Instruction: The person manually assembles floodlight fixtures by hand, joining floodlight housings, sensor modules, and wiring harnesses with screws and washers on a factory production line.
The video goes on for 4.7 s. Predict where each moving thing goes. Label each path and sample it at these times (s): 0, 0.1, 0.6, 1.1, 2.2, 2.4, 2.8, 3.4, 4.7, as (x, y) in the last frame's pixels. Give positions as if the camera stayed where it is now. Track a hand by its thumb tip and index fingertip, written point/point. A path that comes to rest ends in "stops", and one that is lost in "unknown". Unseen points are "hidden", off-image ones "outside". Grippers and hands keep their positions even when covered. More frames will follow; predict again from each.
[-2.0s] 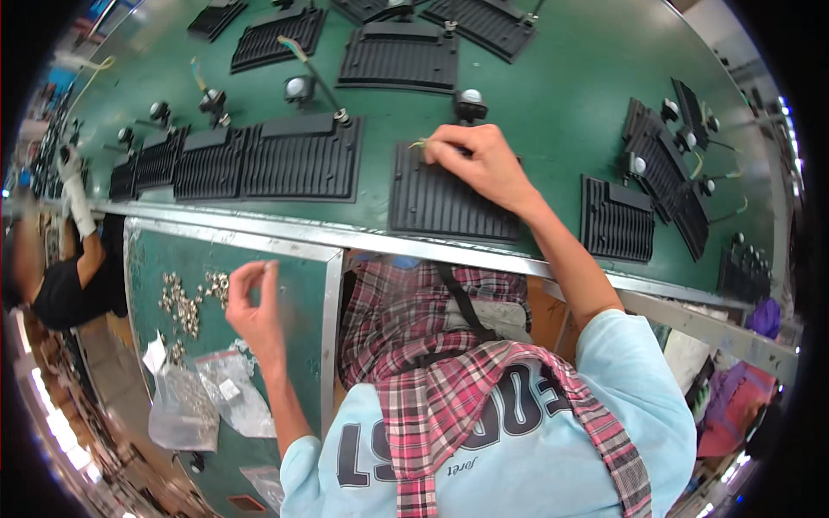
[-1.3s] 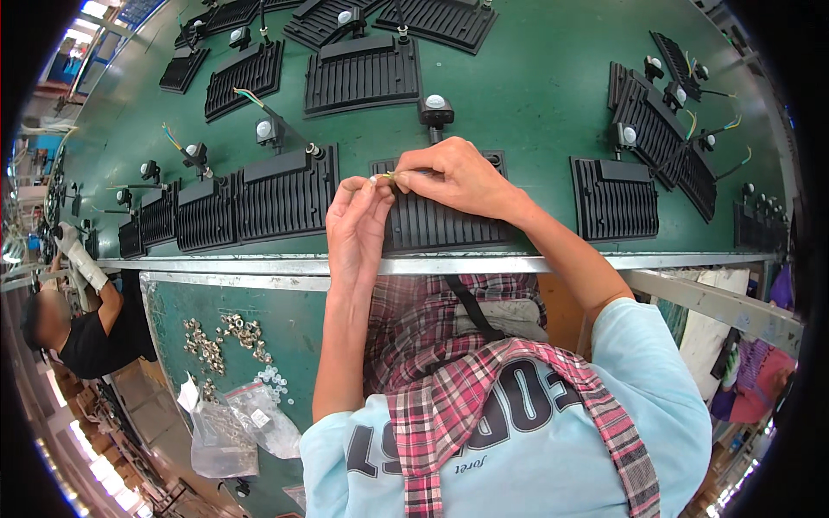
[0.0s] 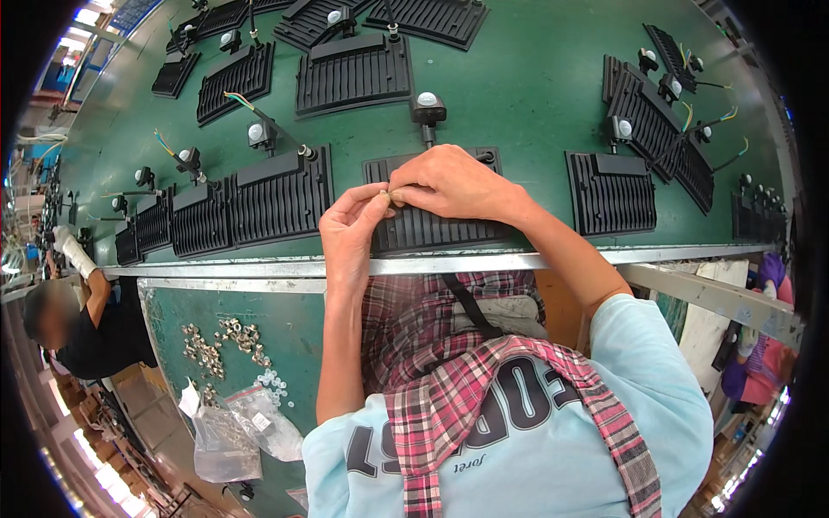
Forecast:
black floodlight with sensor and cable: (434, 207) (434, 207) (428, 213) (419, 210) (436, 207) (436, 208) (449, 206) (434, 205) (382, 198)
silver gland nut: hidden hidden hidden hidden (381, 180) (387, 174) (415, 123) (491, 158) (430, 150)
left hand: (382, 198)/(385, 185) (384, 198)/(384, 184) (375, 203)/(367, 183) (221, 313)/(217, 315) (370, 181)/(375, 170) (379, 176)/(375, 161) (416, 157)/(379, 122) (504, 239)/(506, 209) (447, 232)/(446, 208)
right hand: (400, 195)/(401, 195) (402, 196)/(401, 196) (399, 177)/(385, 168) (402, 173)/(407, 175) (393, 185)/(395, 191) (395, 175)/(384, 169) (433, 132)/(411, 126) (503, 120)/(500, 114) (576, 156)/(584, 136)

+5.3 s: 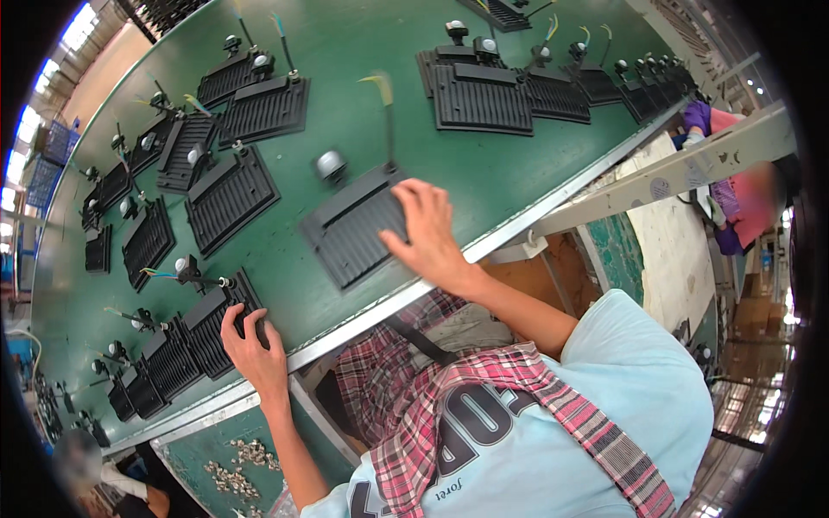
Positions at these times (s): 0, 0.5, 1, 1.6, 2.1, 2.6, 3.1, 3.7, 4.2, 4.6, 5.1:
black floodlight with sensor and cable: (363, 227) (308, 268) (282, 314) (280, 324) (282, 323) (289, 301) (301, 288) (303, 302) (282, 319) (289, 302) (297, 299)
small white washer: hidden hidden hidden hidden (264, 474) (249, 336) (268, 292) (285, 254) hidden hidden hidden
silver gland nut: hidden hidden hidden hidden hidden hidden hidden hidden hidden (211, 447) (245, 278)
left hand: (266, 326)/(260, 315) (265, 288)/(254, 266) (263, 228)/(283, 209) (270, 475)/(268, 475) (261, 474)/(262, 473) (239, 343)/(242, 325) (258, 296)/(263, 285) (284, 263)/(255, 250) (228, 452)/(223, 452) (211, 450)/(213, 448) (236, 287)/(242, 265)
right hand: (389, 233)/(400, 192) (281, 144)/(271, 165) (284, 241)/(290, 253) (291, 237)/(295, 247) (286, 225)/(290, 235) (285, 273)/(284, 278) (293, 281)/(298, 285) (292, 269)/(267, 249) (283, 251)/(288, 253) (277, 259)/(280, 266) (280, 269)/(278, 274)

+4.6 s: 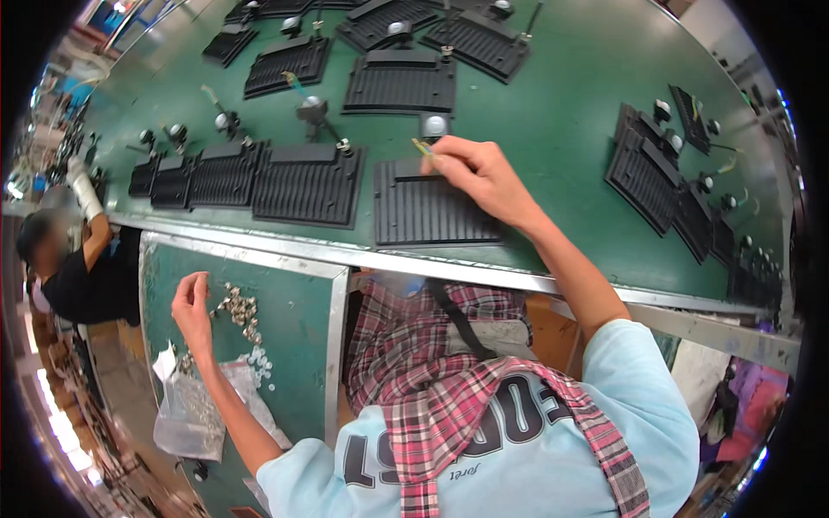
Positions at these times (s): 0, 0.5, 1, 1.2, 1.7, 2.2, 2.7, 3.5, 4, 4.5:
black floodlight with sensor and cable: (437, 203) (439, 209) (442, 209) (448, 208) (437, 205) (435, 202) (419, 194) (334, 173) (327, 177) (327, 177)
black floodlight with sensor and cable: (642, 181) (642, 181) (642, 181) (642, 181) (642, 181) (642, 181) (642, 181) (497, 198) (479, 201) (438, 212)
silver gland nut: (203, 275) (388, 156) (423, 166) (447, 147) (514, 138) (509, 154) (473, 169) (372, 142) stops
left hand: (201, 278)/(203, 277) (375, 155)/(390, 143) (418, 163)/(421, 152) (434, 151)/(433, 138) (501, 250)/(504, 222) (503, 247)/(502, 227) (480, 248)/(482, 232) (377, 212)/(379, 201) (470, 171)/(470, 138) (462, 129)/(465, 126)
right hand: (435, 163)/(429, 171) (432, 173)/(423, 176) (434, 173)/(427, 167) (448, 159)/(433, 147) (515, 145)/(520, 140) (515, 155)/(515, 146) (566, 144)/(569, 129) (490, 171)/(500, 149) (508, 121)/(494, 128) (471, 146)/(462, 155)

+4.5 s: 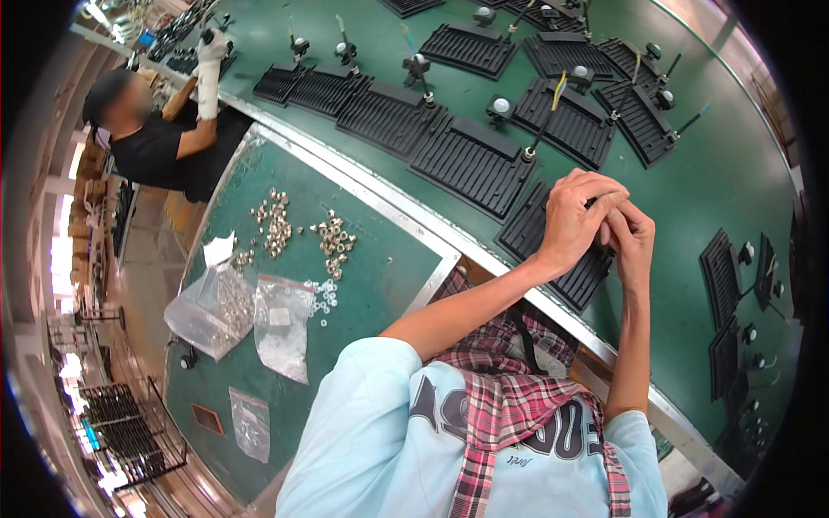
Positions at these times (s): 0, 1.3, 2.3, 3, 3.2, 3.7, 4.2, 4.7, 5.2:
handful of white washers: hidden hidden (289, 293) (317, 242) (322, 237) (334, 242) stops
small white washer: hidden hidden hidden hidden hidden hidden (299, 257) (490, 211) (541, 215)
left hand: (615, 193)/(616, 191) (298, 303)/(292, 280) (266, 330)/(261, 323) (298, 311)/(294, 304) (305, 304)/(300, 292) (325, 274)/(319, 266) (297, 257)/(294, 257) (481, 210)/(486, 195) (538, 215)/(541, 205)
right hand: (609, 207)/(598, 210) (634, 197)/(658, 176) (294, 300)/(290, 293) (309, 246)/(311, 235) (310, 239)/(312, 227) (510, 211)/(503, 200) (674, 204)/(657, 188) (588, 209)/(574, 219) (566, 234)/(561, 236)

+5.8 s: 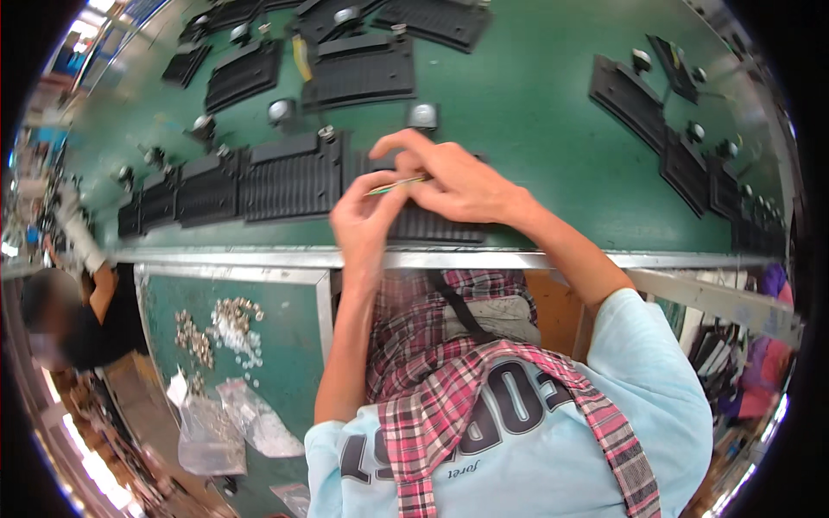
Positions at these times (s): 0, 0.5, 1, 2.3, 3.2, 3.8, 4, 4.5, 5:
black floodlight with sensor and cable: (421, 205) (415, 198) (418, 196) (431, 203) (402, 187) (266, 176) (254, 183) (263, 177) (263, 177)
black floodlight with sensor and cable: (628, 101) (628, 101) (628, 101) (628, 101) (628, 101) (560, 123) (475, 169) (444, 184) (451, 184)
silver gland nut: hidden hidden (204, 271) (414, 160) (455, 140) (286, 132) (281, 135) (282, 128) (282, 128)
left hand: (399, 187)/(393, 172) (226, 294)/(220, 288) (208, 278)/(205, 276) (410, 166)/(407, 153) (458, 219)/(460, 176) (303, 187)/(299, 161) (306, 192)/(291, 162) (258, 299)/(254, 291) (287, 301)/(282, 296)
right hand: (415, 188)/(382, 159) (410, 171)/(403, 167) (402, 171)/(395, 173) (411, 160)/(405, 159) (570, 85)/(575, 77) (558, 109)/(579, 92) (475, 159)/(499, 119) (480, 71)/(465, 67) (429, 105)/(424, 117)

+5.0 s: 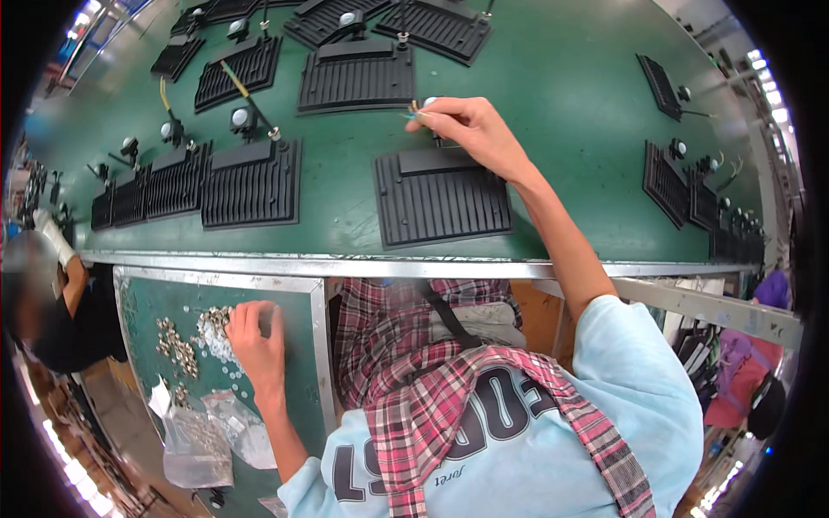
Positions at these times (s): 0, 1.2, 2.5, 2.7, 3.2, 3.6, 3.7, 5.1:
small white washer: hidden (385, 159) (399, 150) (419, 143) hidden hidden hidden hidden
silver gland nut: hidden hidden hidden hidden hidden (198, 310) (190, 309) (425, 150)
left hand: (276, 311)/(270, 307) (373, 157)/(398, 151) (393, 148)/(403, 140) (421, 152)/(423, 144) (202, 306)/(199, 300) (195, 316)/(193, 315) (188, 313)/(187, 313) (416, 148)/(417, 137)
right hand: (424, 119)/(417, 130) (420, 162)/(413, 171) (417, 157)/(416, 159) (431, 153)/(423, 121) (426, 153)/(427, 155) (419, 160)/(417, 163) (415, 162)/(412, 165) (426, 155)/(412, 129)

